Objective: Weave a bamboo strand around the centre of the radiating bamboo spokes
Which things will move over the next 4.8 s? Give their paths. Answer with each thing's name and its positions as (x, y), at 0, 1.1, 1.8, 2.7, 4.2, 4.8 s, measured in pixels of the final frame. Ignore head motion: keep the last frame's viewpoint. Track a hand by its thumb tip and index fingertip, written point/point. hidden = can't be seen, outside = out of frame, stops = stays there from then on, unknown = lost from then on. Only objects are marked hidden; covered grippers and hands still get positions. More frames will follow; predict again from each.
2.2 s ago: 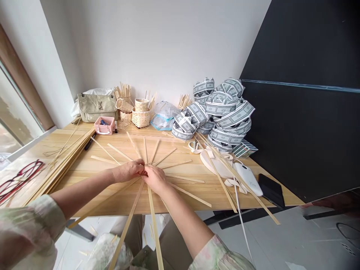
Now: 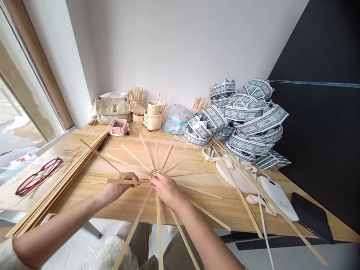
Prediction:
thin bamboo weaving strand: (108, 162) (134, 152) (118, 155) (118, 166) (128, 153) (123, 164)
left hand: (135, 180)/(136, 185) (138, 167)/(132, 174) (148, 178)/(149, 180) (154, 182)/(153, 186) (150, 177)/(154, 178) (120, 200)/(120, 212)
right hand: (154, 185)/(152, 186) (156, 182)/(153, 183) (154, 180)/(152, 181) (165, 184)/(162, 185) (155, 182)/(153, 183) (157, 185)/(152, 183)

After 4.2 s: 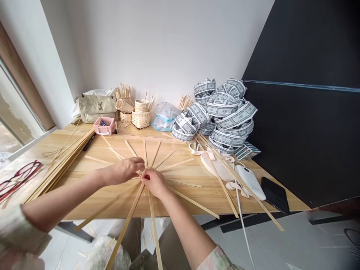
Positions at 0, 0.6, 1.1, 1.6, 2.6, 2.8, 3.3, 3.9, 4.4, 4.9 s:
thin bamboo weaving strand: (115, 151) (110, 163) (122, 174) (130, 171) (117, 149) (120, 147) (123, 152) (117, 163) (111, 168) (109, 170)
left hand: (138, 173)/(142, 174) (107, 199)/(108, 211) (124, 195)/(128, 188) (119, 169)/(120, 174) (128, 180)/(127, 182) (131, 175)/(127, 177) (135, 174)/(136, 177) (137, 179)/(134, 185) (139, 181)/(143, 183) unknown
right hand: (144, 178)/(142, 180) (146, 182)/(141, 180) (143, 183)/(140, 183) (144, 184)/(140, 180) (145, 182)/(140, 180) (144, 183)/(140, 179) (146, 183)/(140, 181) (151, 186)/(149, 183) (153, 184)/(149, 184) (154, 182)/(149, 182)

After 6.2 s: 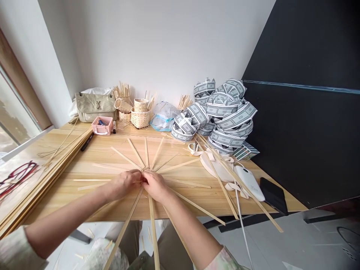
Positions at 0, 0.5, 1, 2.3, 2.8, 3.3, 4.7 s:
thin bamboo weaving strand: (100, 180) (103, 205) (102, 199) (127, 171) (108, 163) (96, 168) (98, 179)
left hand: (138, 181)/(140, 181) (57, 221)/(51, 232) (67, 215)/(93, 205) (114, 159)/(117, 163) (130, 180)/(135, 177) (133, 179)/(139, 181) (138, 177)/(138, 181)

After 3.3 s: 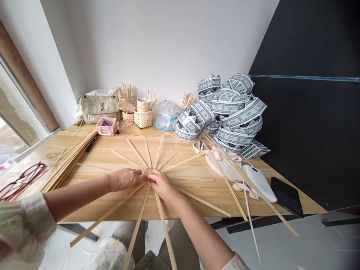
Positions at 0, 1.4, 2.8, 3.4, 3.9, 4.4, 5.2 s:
thin bamboo weaving strand: (101, 168) (103, 179) (139, 158) (154, 148) (159, 147) (163, 148) (152, 150)
left hand: (137, 179)/(143, 180) (142, 177)/(142, 181) (146, 156)/(150, 151) (134, 186)/(140, 181) (144, 183)/(145, 188) (144, 186)/(146, 189) (156, 179)/(152, 183)
right hand: (150, 183)/(145, 183) (153, 179)/(150, 179) (153, 180)/(150, 183) (156, 179)/(153, 180) (158, 180)/(154, 180) (158, 181)/(154, 181) (152, 181)/(153, 183)

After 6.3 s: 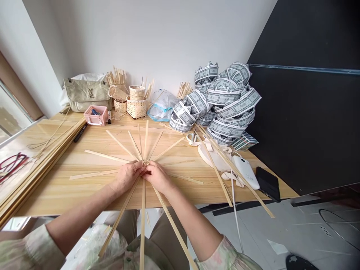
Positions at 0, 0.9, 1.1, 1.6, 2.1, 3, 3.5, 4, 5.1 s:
thin bamboo weaving strand: (140, 143) (149, 141) (151, 140) (162, 151) (159, 152) (148, 144) (145, 147) (133, 167) (104, 181)
left hand: (144, 166)/(143, 171) (147, 193)/(140, 200) (139, 177)/(137, 193) (136, 167)/(138, 181) (139, 169)/(140, 182) (138, 177)/(141, 180) (140, 175)/(145, 177) (139, 174)/(145, 170) (141, 174)/(141, 178)
right hand: (142, 174)/(140, 175) (145, 175)/(144, 175) (145, 176)/(145, 175) (146, 179)/(146, 179) (145, 179)/(146, 178) (148, 178)/(146, 179) (150, 177)/(144, 176) (150, 176)/(141, 172) (150, 176)/(148, 177)

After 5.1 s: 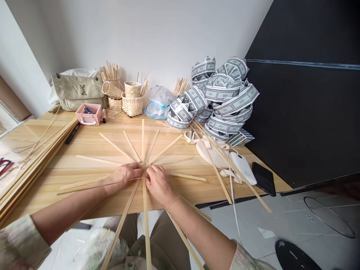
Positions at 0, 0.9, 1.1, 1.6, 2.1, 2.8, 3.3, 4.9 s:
thin bamboo weaving strand: (101, 186) (104, 171) (134, 225) (143, 226) (128, 212) (119, 205) (110, 197) (133, 175)
right hand: (150, 178)/(148, 179) (147, 176)/(143, 179) (154, 170)/(151, 171) (160, 186)/(155, 189) (158, 185)/(156, 191) (154, 183)/(148, 185) (152, 181)/(148, 183) (146, 178)/(145, 181)

